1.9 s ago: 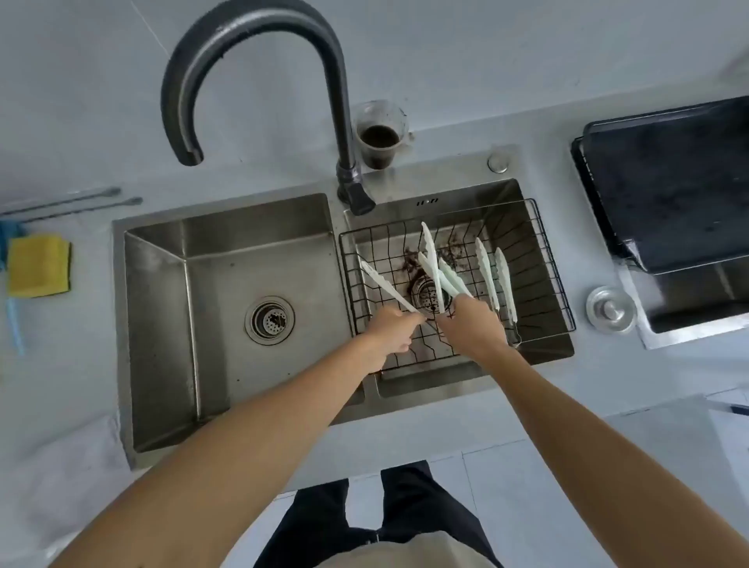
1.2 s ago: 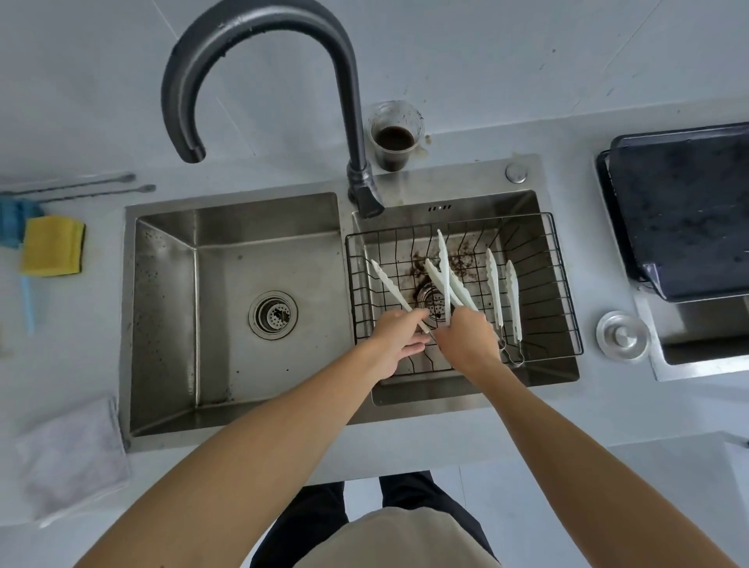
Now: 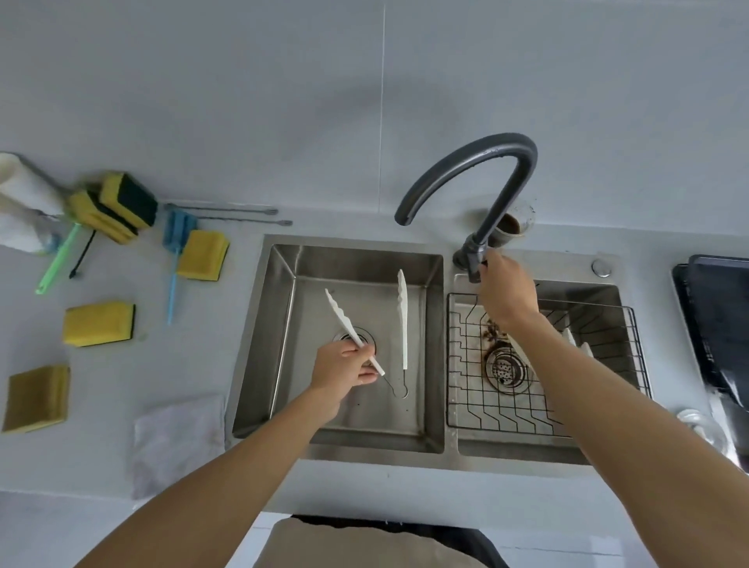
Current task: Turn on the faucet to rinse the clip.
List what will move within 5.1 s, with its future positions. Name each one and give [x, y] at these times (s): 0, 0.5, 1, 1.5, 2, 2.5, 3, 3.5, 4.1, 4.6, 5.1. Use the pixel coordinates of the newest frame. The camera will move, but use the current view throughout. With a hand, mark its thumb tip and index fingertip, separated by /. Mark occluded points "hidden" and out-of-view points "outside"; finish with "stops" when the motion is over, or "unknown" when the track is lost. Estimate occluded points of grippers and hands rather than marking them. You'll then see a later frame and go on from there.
white kitchen tongs: [382, 337] [389, 323] [392, 319] [398, 298] [421, 295] [421, 296] [396, 281] [398, 303] [412, 290] [408, 287] [421, 287]
left hand: [372, 349]/[374, 353] [377, 335]/[380, 344] [380, 331]/[384, 340] [386, 311]/[390, 318] [401, 281]/[398, 283] [403, 250]/[402, 263] [379, 236]/[374, 246] [345, 256]/[359, 269] [389, 245]/[396, 254] [393, 242]/[398, 241] [394, 260]/[400, 258]
right hand: [490, 271]/[484, 262] [487, 276]/[491, 280] [487, 277]/[492, 282] [441, 288]/[441, 317] [432, 306]/[425, 320] [434, 318]/[417, 335] [401, 286]/[392, 307] [394, 330]/[408, 334] [419, 330]/[433, 299] [419, 307]/[412, 326] [439, 292]/[412, 320]

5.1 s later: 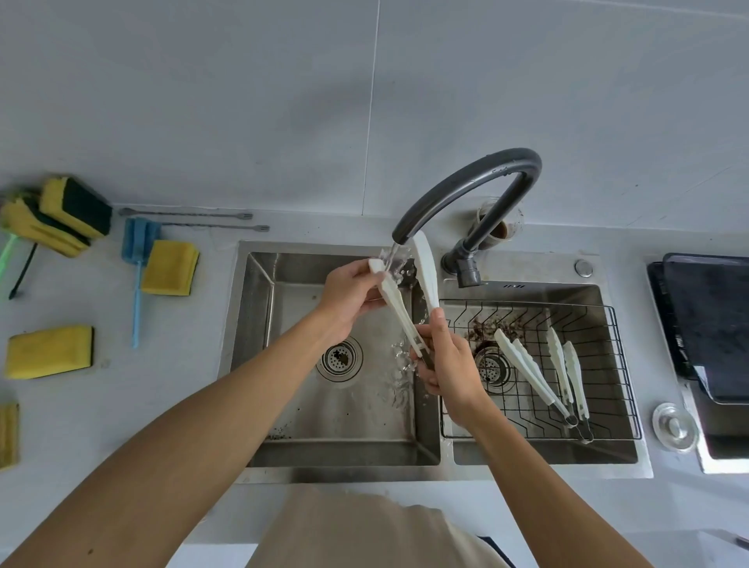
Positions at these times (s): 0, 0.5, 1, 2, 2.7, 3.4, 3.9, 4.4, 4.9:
white kitchen tongs: [415, 302] [417, 292] [412, 302] [413, 308] [416, 296] [410, 310] [417, 309] [414, 290] [443, 354]
left hand: [385, 273]/[391, 270] [392, 266]/[400, 248] [382, 259]/[376, 256] [381, 284]/[383, 280] [387, 256]/[396, 258] [385, 279]/[396, 283] [379, 266]/[389, 274] [370, 258]/[379, 261] [403, 320]/[402, 314]
right hand: [437, 309]/[407, 338] [435, 306]/[419, 333] [434, 309]/[414, 332] [433, 309]/[400, 335] [432, 293]/[412, 324] [427, 324]/[413, 342] [423, 326]/[436, 329] [428, 311]/[449, 297] [435, 373]/[470, 365]

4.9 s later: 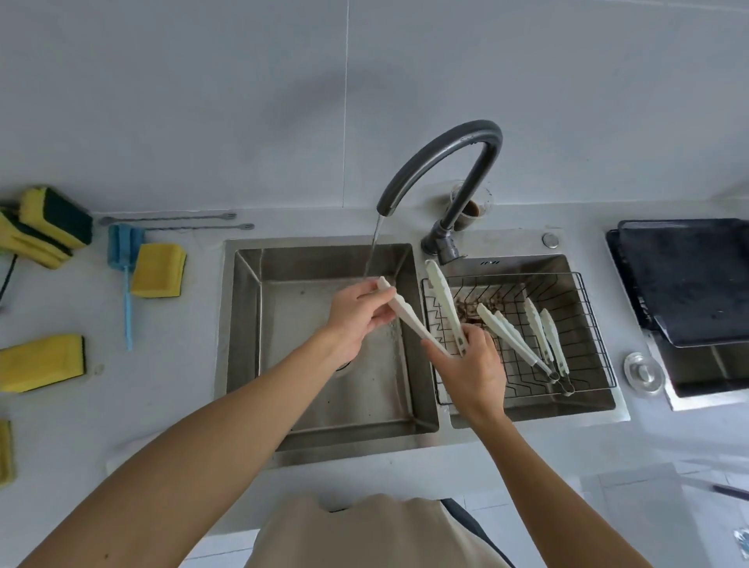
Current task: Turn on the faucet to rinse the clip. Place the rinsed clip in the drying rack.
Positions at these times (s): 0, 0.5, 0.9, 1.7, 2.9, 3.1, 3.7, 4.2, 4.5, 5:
white kitchen tongs: [432, 319] [428, 333] [467, 332] [487, 352] [491, 347] stops
white kitchen tongs: [524, 340] [524, 340] [524, 340] [524, 340] [435, 304] [410, 297] [406, 284] [400, 281] [395, 286] [393, 277]
left hand: [393, 294]/[391, 290] [407, 293]/[403, 289] [467, 340]/[463, 342] [473, 354]/[466, 355] [415, 307]/[424, 308] [385, 297]/[392, 295] [380, 269]/[378, 272] [386, 251]/[378, 259] [378, 250]/[376, 258] [351, 238]/[351, 241]
right hand: [427, 338]/[457, 330] [432, 351]/[428, 366] [462, 345]/[472, 358] [525, 343]/[531, 341] [465, 317]/[454, 324] [431, 303]/[425, 318] [421, 295]/[409, 310] [419, 287]/[408, 317] [397, 295]/[392, 317] [388, 289]/[402, 289]

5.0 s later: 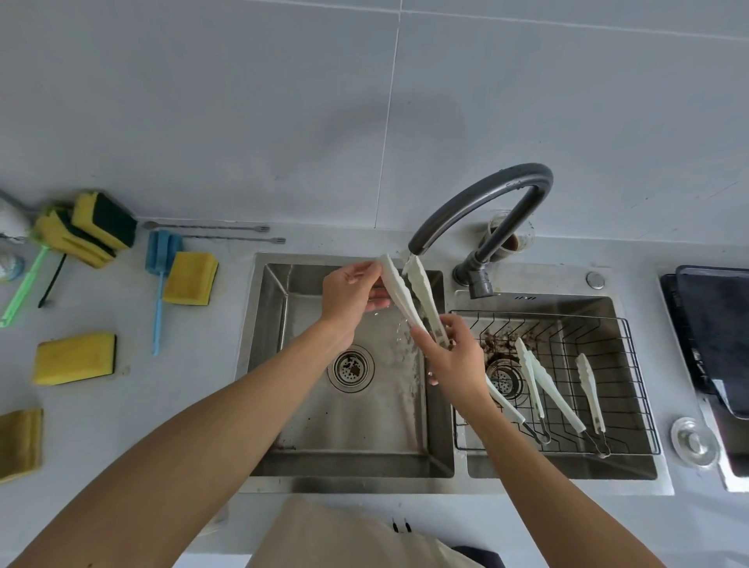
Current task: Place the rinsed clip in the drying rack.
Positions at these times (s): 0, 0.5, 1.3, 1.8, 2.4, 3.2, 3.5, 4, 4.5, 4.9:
white kitchen tongs: [420, 310] [424, 306] [428, 308] [438, 314] [426, 314] [420, 315] [417, 323] [496, 357] [511, 378] [504, 374]
left hand: [380, 268]/[379, 270] [385, 267]/[379, 271] [395, 277]/[395, 268] [412, 273]/[414, 283] [412, 262]/[411, 266] [401, 261]/[405, 265] [391, 267]/[395, 267] [472, 324]/[477, 329] [507, 377]/[492, 369] [495, 369]/[488, 372]
right hand: [413, 326]/[428, 325] [411, 324]/[439, 318] [446, 305]/[413, 330] [451, 322]/[413, 336] [423, 321]/[420, 335] [422, 338]/[411, 341] [419, 349]/[413, 342] [493, 382]/[511, 388] [512, 391]/[537, 395] [545, 382]/[559, 387]

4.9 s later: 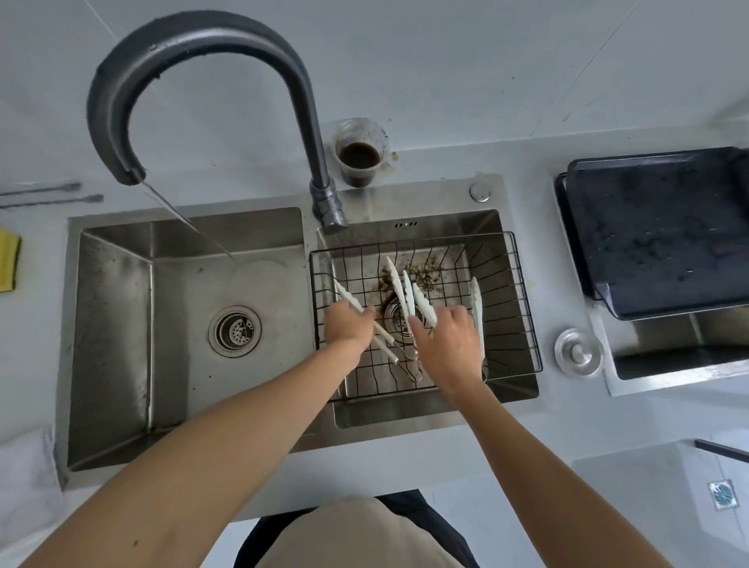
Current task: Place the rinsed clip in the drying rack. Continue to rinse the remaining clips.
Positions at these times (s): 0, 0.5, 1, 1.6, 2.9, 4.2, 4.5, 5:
white kitchen tongs: [385, 313] [379, 302] [364, 291] stops
white kitchen tongs: [462, 322] [456, 322] [441, 317] [285, 278] [262, 262] [238, 269] [232, 263] [207, 241]
left hand: [370, 309]/[364, 313] [390, 325]/[386, 322] [406, 301]/[405, 310] [222, 265]/[233, 267] [216, 240]/[231, 238] [189, 214]/[219, 233] [179, 210]/[209, 216] [137, 182]/[188, 201]
right hand: [412, 316]/[436, 319] [448, 345]/[480, 346] [437, 346]/[461, 345] [268, 329]/[304, 302] [248, 265]/[254, 312] [235, 301]/[248, 298] [201, 294]/[240, 282] [198, 253]/[203, 293]

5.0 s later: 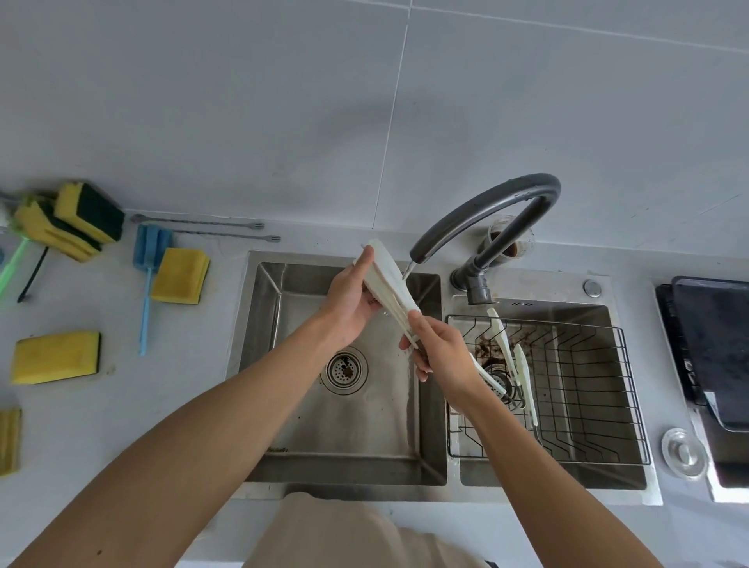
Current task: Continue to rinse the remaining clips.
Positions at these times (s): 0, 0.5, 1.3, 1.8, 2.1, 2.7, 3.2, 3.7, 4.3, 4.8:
white kitchen tongs: [398, 299] [402, 300] [418, 308] [436, 305] [414, 314] [397, 317] [432, 353] [531, 391] [551, 383] [536, 377]
left hand: [373, 248]/[383, 262] [374, 264]/[381, 268] [380, 275]/[399, 278] [380, 281]/[388, 279] [372, 289]/[382, 289] [380, 287]/[394, 293] [391, 304]/[430, 312] [520, 383]/[512, 383] [539, 394]/[526, 376] [517, 380]/[518, 379]
right hand: [413, 312]/[404, 345] [408, 324]/[408, 322] [434, 336]/[446, 324] [443, 336]/[472, 311] [423, 354]/[442, 326] [417, 344]/[416, 330] [434, 392]/[451, 382] [520, 417]/[544, 426] [543, 405]/[568, 412] [533, 397]/[554, 399]

